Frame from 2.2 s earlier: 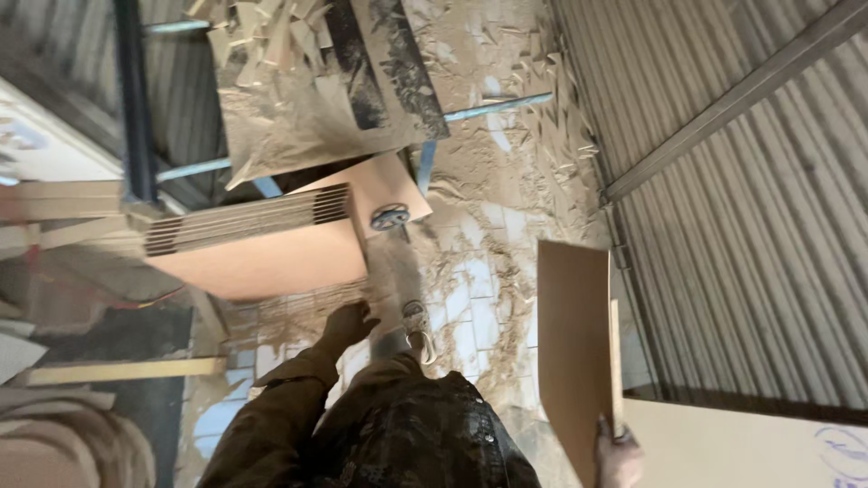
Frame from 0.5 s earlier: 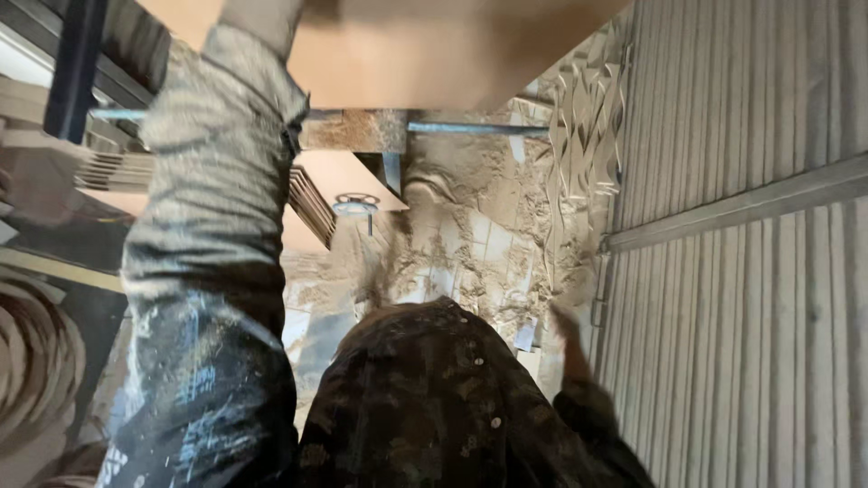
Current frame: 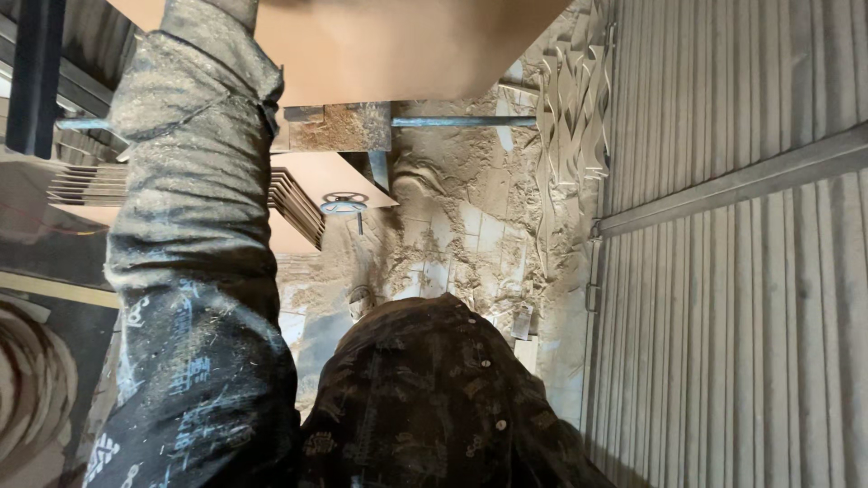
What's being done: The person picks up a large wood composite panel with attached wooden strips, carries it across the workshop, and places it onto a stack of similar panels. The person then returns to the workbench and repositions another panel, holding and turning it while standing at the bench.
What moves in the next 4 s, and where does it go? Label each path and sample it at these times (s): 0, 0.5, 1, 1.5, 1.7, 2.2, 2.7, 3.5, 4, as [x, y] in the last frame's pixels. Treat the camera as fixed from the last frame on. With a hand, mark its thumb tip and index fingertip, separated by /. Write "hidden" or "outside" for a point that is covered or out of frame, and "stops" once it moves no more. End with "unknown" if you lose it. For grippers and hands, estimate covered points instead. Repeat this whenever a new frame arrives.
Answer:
brown composite panel with wooden edge strips: hidden [323, 56] [357, 212] [365, 198] [362, 198] [367, 209] [372, 194] [396, 103] [395, 82]
right hand: [500, 348]/[504, 349] [490, 311]/[494, 311] [492, 342]/[489, 334] [507, 222]/[496, 221] [492, 234]/[488, 231] [491, 236]/[485, 231] [505, 236]/[497, 230] [513, 144]/[521, 116] [509, 120]/[523, 90]

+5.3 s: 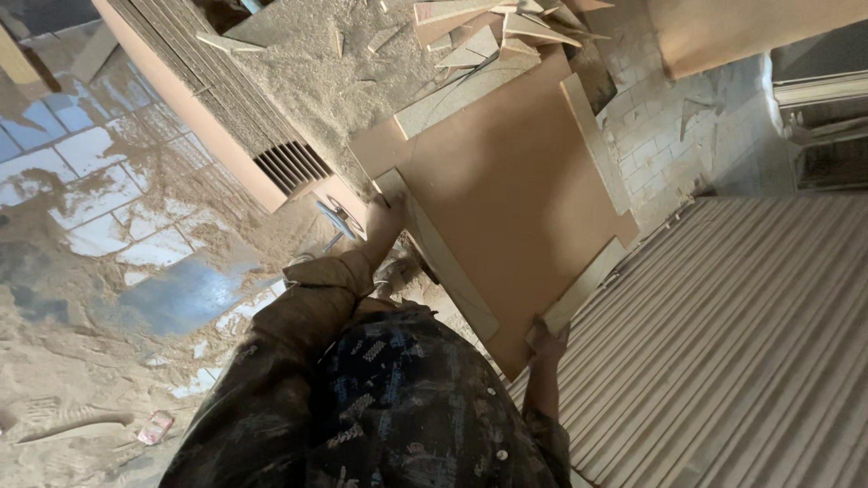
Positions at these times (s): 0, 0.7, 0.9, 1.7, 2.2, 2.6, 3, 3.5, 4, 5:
brown composite panel with wooden edge strips: [505, 201] [509, 198] [514, 198] [561, 147] [508, 189] [510, 189] [510, 192] [510, 190] [511, 190] [531, 171]
left hand: [402, 190]/[394, 201] [408, 189]/[398, 199] [412, 185]/[402, 198] [456, 111]/[448, 127] [381, 202]/[372, 216] [396, 188]/[386, 206] [394, 184]/[383, 200] [402, 164]/[391, 183] [402, 152]/[390, 170] [433, 148]/[419, 157]
right hand: [537, 314]/[559, 305] [537, 312]/[562, 306] [538, 306]/[561, 301] [564, 260]/[587, 255] [532, 313]/[545, 301] [530, 311]/[546, 305] [521, 320]/[548, 316] [517, 315]/[542, 312] [505, 317]/[532, 317] [501, 293]/[527, 301]

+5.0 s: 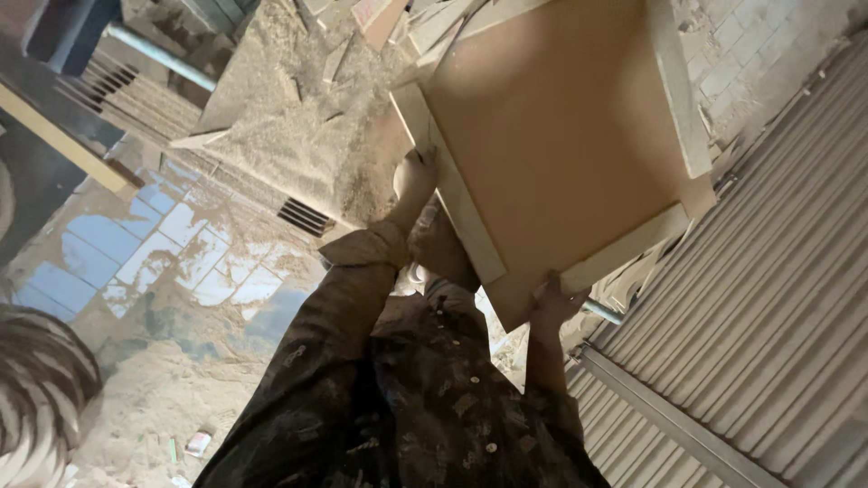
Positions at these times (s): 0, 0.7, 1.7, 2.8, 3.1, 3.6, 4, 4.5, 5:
brown composite panel with wooden edge strips: [556, 125] [565, 149] [550, 154] [568, 126] [554, 155] [554, 160] [556, 158] [561, 155] [553, 164]
left hand: [435, 140]/[427, 152] [421, 161]/[414, 179] [419, 135]/[414, 153] [449, 111]/[436, 122] [429, 148]/[418, 164] [419, 165]/[411, 165] [415, 173]/[409, 185] [419, 171]/[409, 177] [405, 159]/[396, 170]
right hand: [553, 269]/[589, 268] [563, 289]/[572, 278] [556, 283]/[558, 276] [557, 250]/[556, 251] [547, 284]/[541, 276] [573, 287]/[570, 282] [562, 290]/[558, 285] [566, 287]/[562, 282] [540, 293]/[535, 286]

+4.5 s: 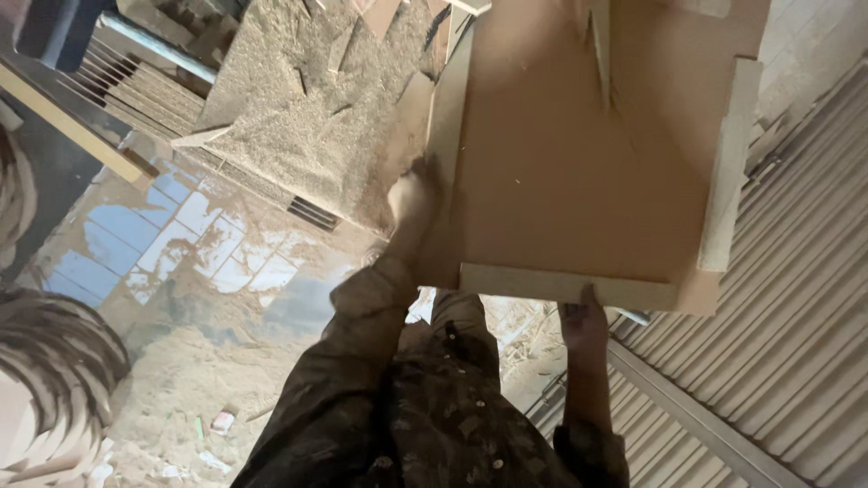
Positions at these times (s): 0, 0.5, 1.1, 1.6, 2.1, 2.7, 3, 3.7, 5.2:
brown composite panel with wooden edge strips: [591, 142] [582, 152] [574, 148] [573, 156] [565, 161] [582, 142] [655, 56] [579, 165] [577, 152]
left hand: [434, 161]/[424, 167] [420, 148]/[410, 160] [408, 124]/[400, 137] [403, 110]/[396, 123] [404, 228]/[401, 219] [437, 174]/[438, 192] [484, 63]/[484, 93] [427, 214]/[428, 233] [447, 162]/[438, 178]
right hand: [592, 284]/[587, 279] [563, 291]/[557, 283] [535, 290]/[524, 282] [529, 299]/[528, 289] [517, 289]/[514, 285] [513, 259]/[508, 248] [545, 180]/[538, 170] [653, 302]/[636, 295] [590, 293]/[576, 286]

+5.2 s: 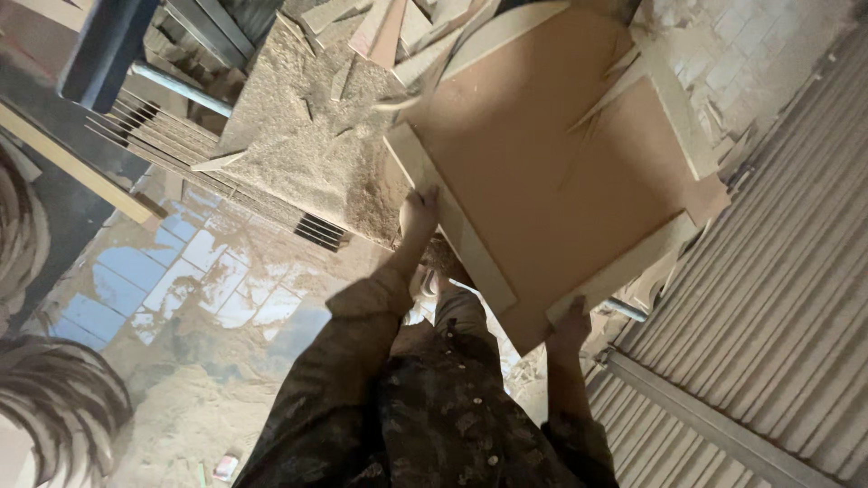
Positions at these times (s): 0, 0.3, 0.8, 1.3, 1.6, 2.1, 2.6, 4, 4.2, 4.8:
brown composite panel with wooden edge strips: [556, 165] [570, 124] [560, 161] [558, 158] [554, 162] [553, 182] [555, 157] [553, 168] [552, 164] [552, 173]
left hand: [438, 182]/[431, 198] [455, 122]/[445, 140] [437, 170]/[431, 189] [431, 156]/[424, 178] [429, 138]/[421, 160] [429, 203]/[428, 213] [435, 165]/[432, 178] [413, 178]/[408, 192] [415, 161]/[410, 173] [412, 198]/[409, 211]
right hand: [583, 297]/[570, 292] [589, 258]/[579, 254] [580, 292]/[572, 288] [610, 283]/[595, 273] [578, 282]/[567, 286] [565, 298]/[557, 294] [554, 278]/[545, 283] [516, 292]/[513, 288] [512, 279]/[511, 276] [513, 321]/[516, 310]

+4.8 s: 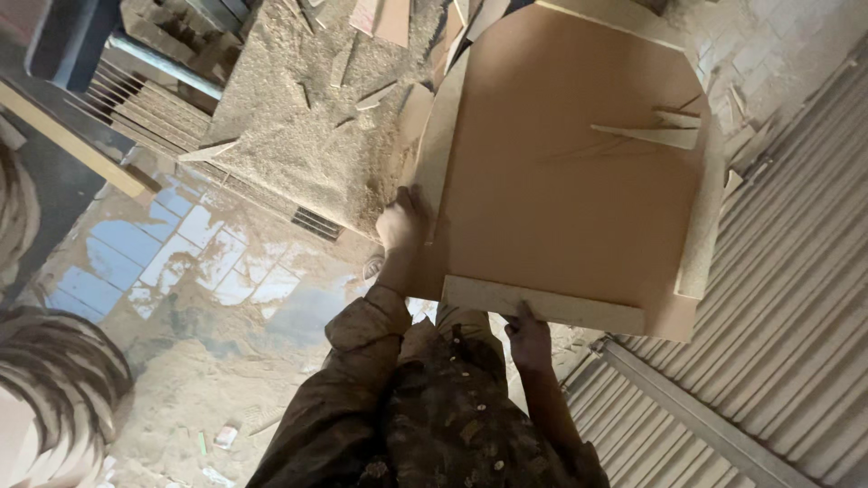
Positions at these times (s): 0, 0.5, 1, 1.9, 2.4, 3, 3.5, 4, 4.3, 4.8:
brown composite panel with wooden edge strips: [566, 165] [567, 162] [560, 170] [560, 171] [543, 180] [550, 161] [643, 71] [566, 165] [562, 174] [551, 173]
left hand: [416, 188]/[411, 201] [417, 161]/[412, 175] [411, 159]/[403, 167] [410, 94]/[402, 100] [424, 241]/[420, 224] [434, 193]/[431, 213] [494, 69]/[484, 99] [428, 206]/[428, 214] [432, 224]/[430, 235] [427, 200]/[424, 217]
right hand: [514, 316]/[517, 304] [509, 307]/[512, 290] [580, 316]/[572, 310] [537, 313]/[536, 302] [527, 293]/[522, 289] [515, 275]/[511, 266] [563, 176]/[557, 171] [660, 344]/[630, 317] [648, 305]/[641, 301] [618, 312]/[617, 307]

